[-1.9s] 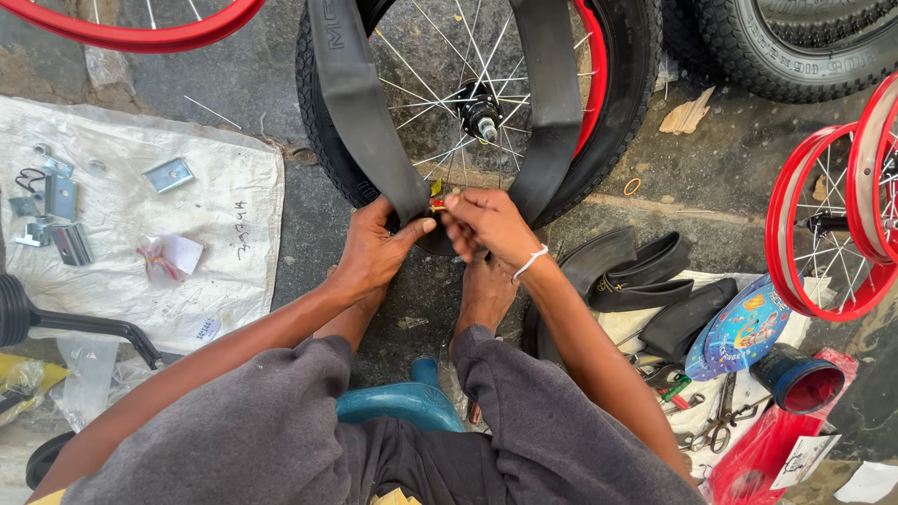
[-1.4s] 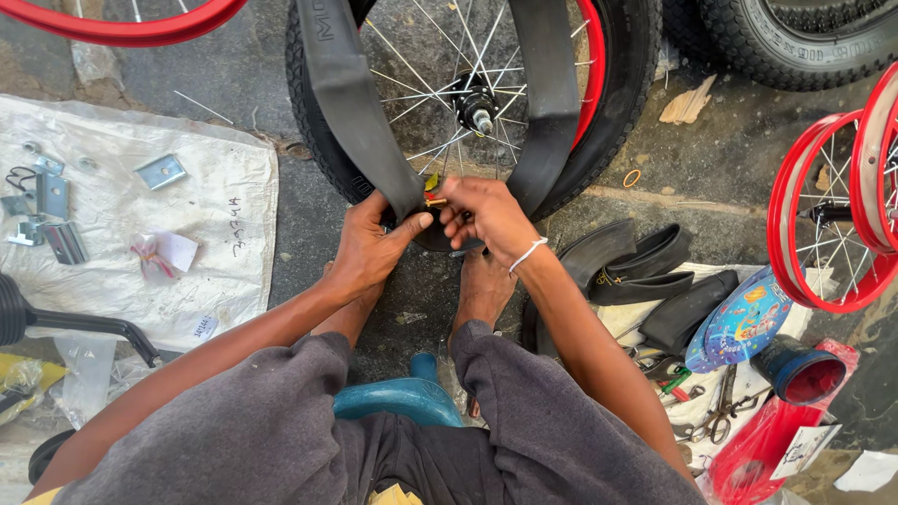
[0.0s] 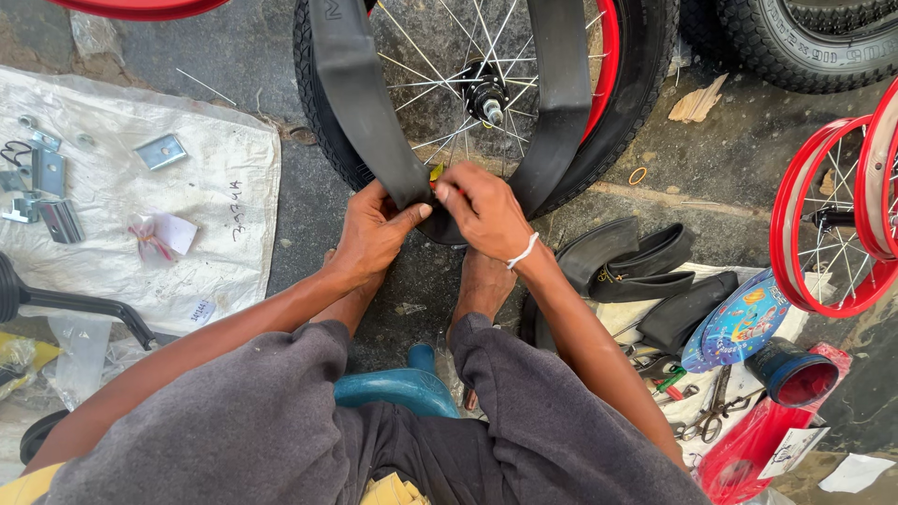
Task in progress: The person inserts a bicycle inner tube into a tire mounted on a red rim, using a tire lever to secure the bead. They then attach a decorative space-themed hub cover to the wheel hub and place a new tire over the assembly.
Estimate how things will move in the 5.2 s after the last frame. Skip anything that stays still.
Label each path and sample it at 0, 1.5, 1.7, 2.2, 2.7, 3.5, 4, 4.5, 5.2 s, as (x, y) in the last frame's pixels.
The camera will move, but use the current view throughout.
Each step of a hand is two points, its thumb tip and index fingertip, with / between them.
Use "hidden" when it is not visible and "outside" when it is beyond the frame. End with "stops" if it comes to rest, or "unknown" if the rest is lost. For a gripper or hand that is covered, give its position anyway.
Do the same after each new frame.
black rubber inner tube: (396, 170) (390, 171) (391, 170) (391, 170) (389, 173) (387, 178) (387, 177) (383, 176) (367, 178)
left hand: (427, 210)/(424, 190) (423, 210)/(417, 191) (423, 209)/(416, 188) (422, 209)/(415, 189) (419, 210)/(412, 189) (418, 212)/(410, 199) (415, 212)/(410, 198) (412, 213)/(408, 195) (353, 196)/(353, 212)
right hand: (441, 190)/(445, 187) (447, 206)/(447, 182) (440, 186)/(444, 183) (443, 184)/(444, 184) (442, 184)/(446, 196) (448, 196)/(443, 175) (438, 190)/(435, 181) (442, 173)/(440, 187) (425, 214)/(419, 204)

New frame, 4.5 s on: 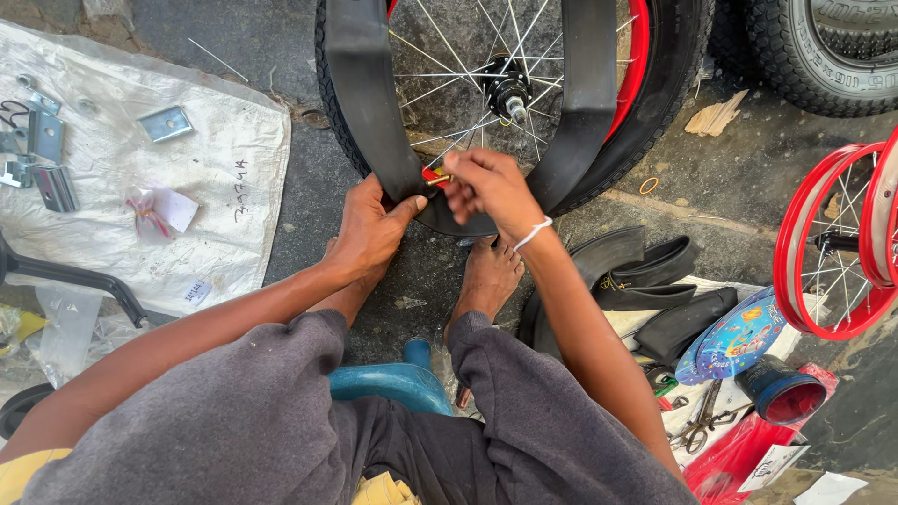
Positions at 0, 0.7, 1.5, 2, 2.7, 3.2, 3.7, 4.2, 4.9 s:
black rubber inner tube: (396, 163) (382, 164) (390, 160) (421, 116) (400, 144) (411, 133) (420, 122) (410, 128) (393, 112)
red-rimmed wheel with black tire: (507, 88) (507, 88) (507, 88) (517, 89) (512, 88) (515, 94) (521, 93) (514, 107) (502, 97)
left hand: (423, 203)/(421, 185) (366, 181)/(365, 197) (362, 216)/(372, 205) (419, 173)/(440, 161) (394, 207)/(416, 192) (407, 190)/(426, 175) (406, 183)/(427, 173) (415, 182)/(425, 169) (413, 213)/(424, 190)
right hand: (457, 165)/(453, 179) (440, 206)/(434, 195) (442, 233)/(444, 204) (498, 205)/(492, 179) (473, 211)/(468, 181) (479, 196)/(471, 184) (465, 236)/(468, 191) (467, 234)/(470, 193) (474, 235)/(465, 203)

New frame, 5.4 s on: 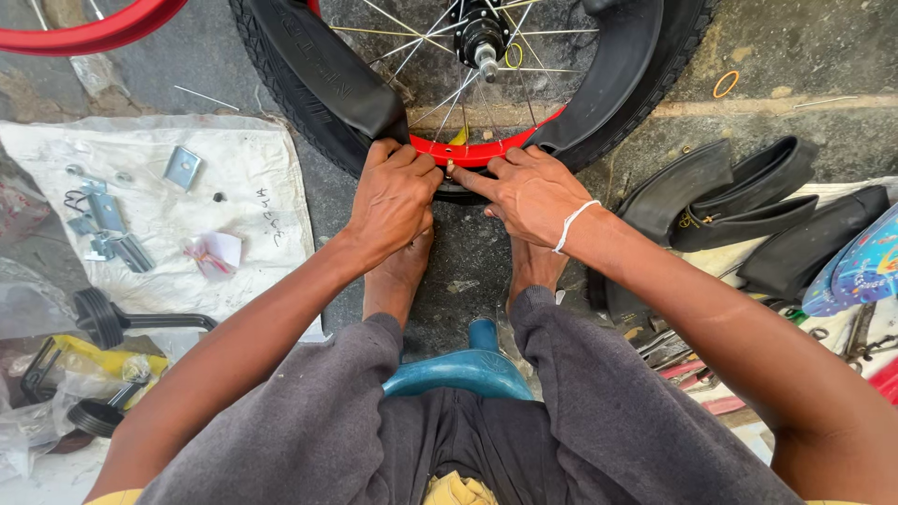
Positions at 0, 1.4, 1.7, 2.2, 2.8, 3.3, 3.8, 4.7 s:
black rubber inner tube: (368, 107) (367, 126) (363, 127) (363, 131) (364, 126) (369, 129) (366, 125) (363, 103)
red-rimmed wheel with black tire: (480, 38) (461, 41) (457, 39) (456, 46) (460, 37) (466, 43) (463, 33) (474, 19)
left hand: (425, 196)/(432, 181) (436, 210)/(439, 188) (439, 216)/(437, 190) (438, 206)/(441, 186) (434, 208)/(437, 181) (441, 202)/(441, 185) (446, 196)/(444, 179) (440, 180)/(441, 166)
right hand: (489, 214)/(457, 167) (471, 208)/(460, 180) (469, 204)/(453, 175) (472, 206)/(461, 180) (474, 213)/(463, 178) (474, 204)/(463, 175) (472, 198)/(462, 171) (454, 147)/(442, 127)

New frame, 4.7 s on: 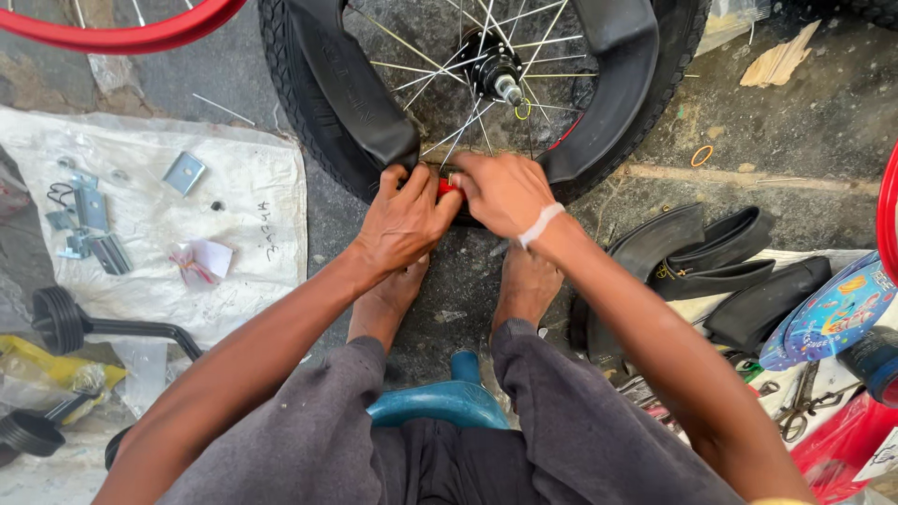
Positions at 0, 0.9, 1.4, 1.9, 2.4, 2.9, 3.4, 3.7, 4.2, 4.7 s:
black rubber inner tube: (382, 129) (386, 135) (393, 141) (401, 136) (403, 130) stops
left hand: (443, 207)/(445, 194) (441, 233)/(453, 211) (455, 221)/(456, 211) (458, 219)/(459, 211) stops
right hand: (461, 179)/(451, 160) (694, 199)/(710, 196) (702, 194)/(706, 195) (475, 155)/(475, 147) (465, 172)/(452, 161) (458, 167)/(459, 160) (472, 159)/(442, 137) (471, 157)/(440, 133) (464, 163)/(451, 141) (464, 162)/(442, 146)

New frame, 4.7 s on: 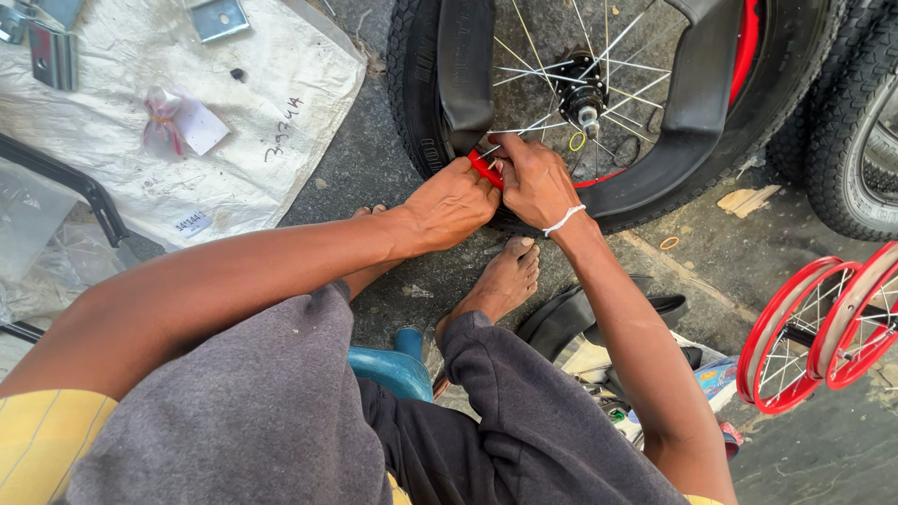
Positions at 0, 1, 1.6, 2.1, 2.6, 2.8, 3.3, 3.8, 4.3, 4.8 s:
black rubber inner tube: (467, 107) (469, 105) (469, 101) (464, 104) (466, 97) (465, 97) (529, 47) stops
red-rimmed wheel with black tire: (581, 95) (583, 96) (582, 92) (577, 93) (580, 87) (579, 93) (627, 86) (627, 95) (618, 86) (625, 91)
left hand: (471, 208)/(475, 196) (473, 206)/(475, 195) (472, 204)/(473, 194) (470, 204)/(473, 194) (470, 198)/(475, 187) (469, 200)/(472, 187) (484, 149)/(450, 88) (491, 153)/(478, 122) stops
right hand: (506, 162)/(494, 137) (508, 161)/(497, 136) (490, 159)/(504, 139) (525, 156)/(526, 136) (494, 152)/(510, 140) (490, 150)/(498, 125) (499, 125)/(493, 125) (506, 123)/(505, 109) (507, 125)/(505, 101) (522, 146)/(507, 107)

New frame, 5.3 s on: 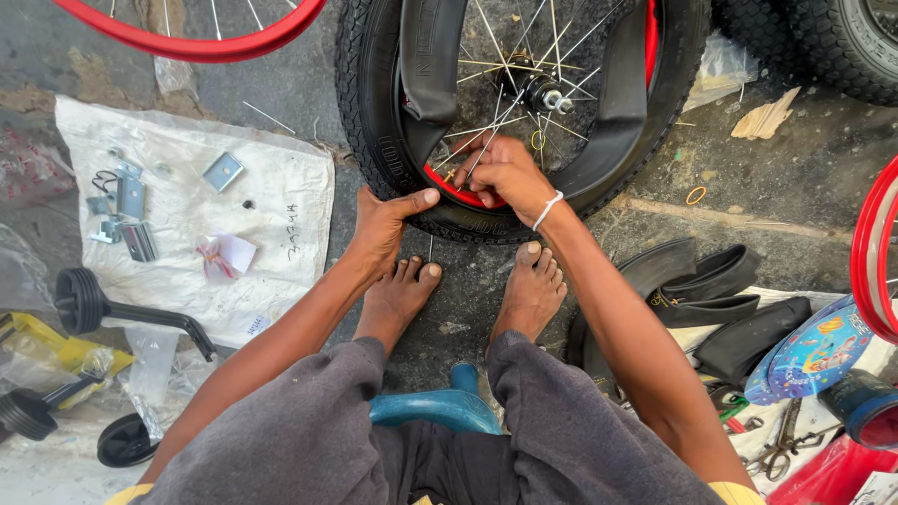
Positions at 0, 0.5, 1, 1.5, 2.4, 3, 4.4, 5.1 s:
black rubber inner tube: (429, 101) (435, 100) (431, 100) (428, 99) (430, 99) (425, 105) (437, 189) (575, 153)
red-rimmed wheel with black tire: (537, 90) (542, 89) (539, 92) (533, 93) (537, 97) (530, 101) (487, 104) (503, 103)
left hand: (437, 195)/(430, 176) (432, 194)/(398, 175) (433, 195)/(427, 178) (434, 195)/(428, 174) (434, 196)/(427, 174) (429, 195)/(422, 168) (430, 238)/(450, 209) (441, 238)/(449, 219)
right hand: (473, 180)/(455, 151) (473, 178)/(457, 147) (462, 184)/(453, 144) (450, 177)/(450, 146) (444, 173)/(454, 145) (445, 167)/(450, 147) (494, 240)/(492, 205) (493, 245)/(495, 234)

